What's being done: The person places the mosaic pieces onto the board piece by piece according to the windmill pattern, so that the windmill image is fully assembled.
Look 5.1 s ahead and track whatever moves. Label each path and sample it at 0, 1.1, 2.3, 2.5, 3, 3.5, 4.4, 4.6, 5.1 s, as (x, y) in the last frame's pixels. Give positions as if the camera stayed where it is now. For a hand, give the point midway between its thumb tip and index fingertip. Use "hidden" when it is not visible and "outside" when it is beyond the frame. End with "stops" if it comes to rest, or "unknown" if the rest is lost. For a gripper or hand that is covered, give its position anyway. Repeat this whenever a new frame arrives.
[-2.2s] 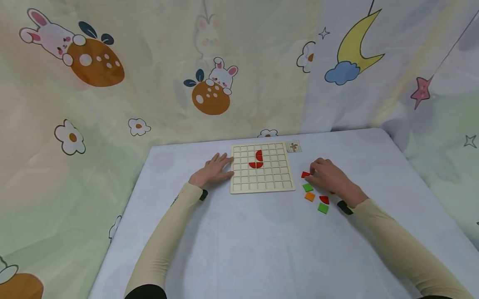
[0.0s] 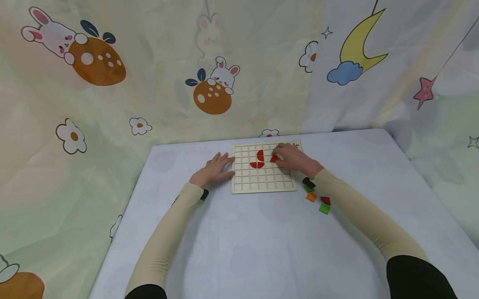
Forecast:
right hand: (276, 160) (269, 159) (270, 159) (270, 159) (269, 159) (277, 163) (301, 174) (308, 176) (329, 184)

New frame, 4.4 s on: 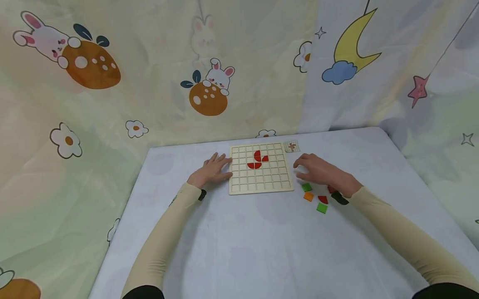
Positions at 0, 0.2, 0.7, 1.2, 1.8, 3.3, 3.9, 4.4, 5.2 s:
red quarter-circle tile: hidden hidden (329, 182) (329, 182) (324, 179) (318, 172) (310, 168) (297, 163) (278, 159)
right hand: (298, 174) (305, 176) (326, 183) (334, 186) (325, 182) (321, 175) (313, 171) (300, 167) (281, 163)

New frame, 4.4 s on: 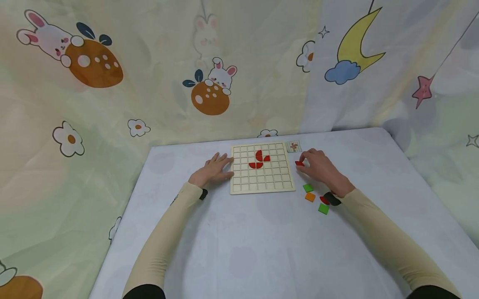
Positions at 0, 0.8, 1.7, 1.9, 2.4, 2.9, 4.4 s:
red quarter-circle tile: (299, 164) (280, 159) (273, 158) stops
right hand: (302, 167) (282, 163) (277, 160) (277, 160) (277, 160) (292, 175) (331, 196)

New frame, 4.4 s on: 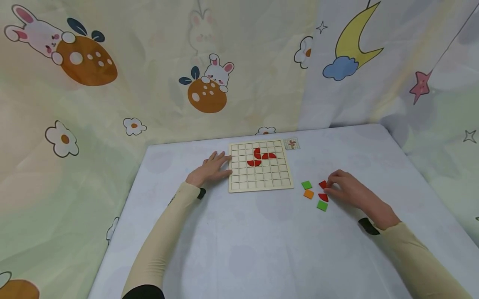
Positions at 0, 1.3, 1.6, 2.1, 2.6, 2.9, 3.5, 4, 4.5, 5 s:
red quarter-circle tile: (323, 184) (316, 176) (310, 174) (292, 167) (276, 165) (268, 163) stops
right hand: (330, 193) (318, 180) (312, 177) (293, 171) (277, 168) (270, 166) (268, 163) (268, 163) (289, 172) (326, 194)

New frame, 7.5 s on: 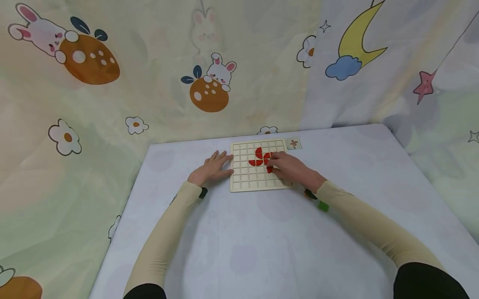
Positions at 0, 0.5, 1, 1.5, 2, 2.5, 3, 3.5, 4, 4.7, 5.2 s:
green square tile: (309, 185) (309, 185) (309, 185) (309, 185) (309, 185) (308, 183) (297, 177) (277, 171) (263, 170) (260, 170) (259, 169)
right hand: (272, 171) (271, 171) (269, 172) (276, 168) (314, 186) (314, 185) (301, 180) (280, 175) (268, 172) (264, 172) (264, 172)

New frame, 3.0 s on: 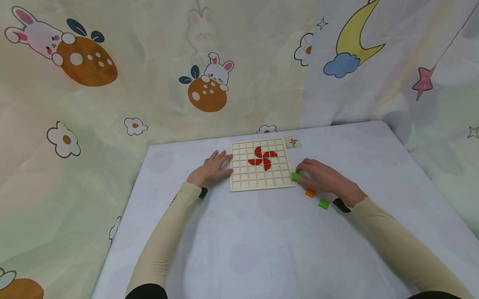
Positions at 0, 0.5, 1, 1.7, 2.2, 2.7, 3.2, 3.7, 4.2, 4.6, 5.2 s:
green square tile: (296, 176) (276, 170) (262, 169) stops
orange square tile: (310, 193) (310, 193) (310, 193) (310, 193) (310, 193) (310, 193) (310, 193) (310, 193) (310, 193) (309, 191) (289, 185)
right hand: (300, 179) (279, 173) (267, 171) (263, 171) (263, 171) (263, 172) (284, 179) (326, 199) (323, 204) (316, 196) (293, 188)

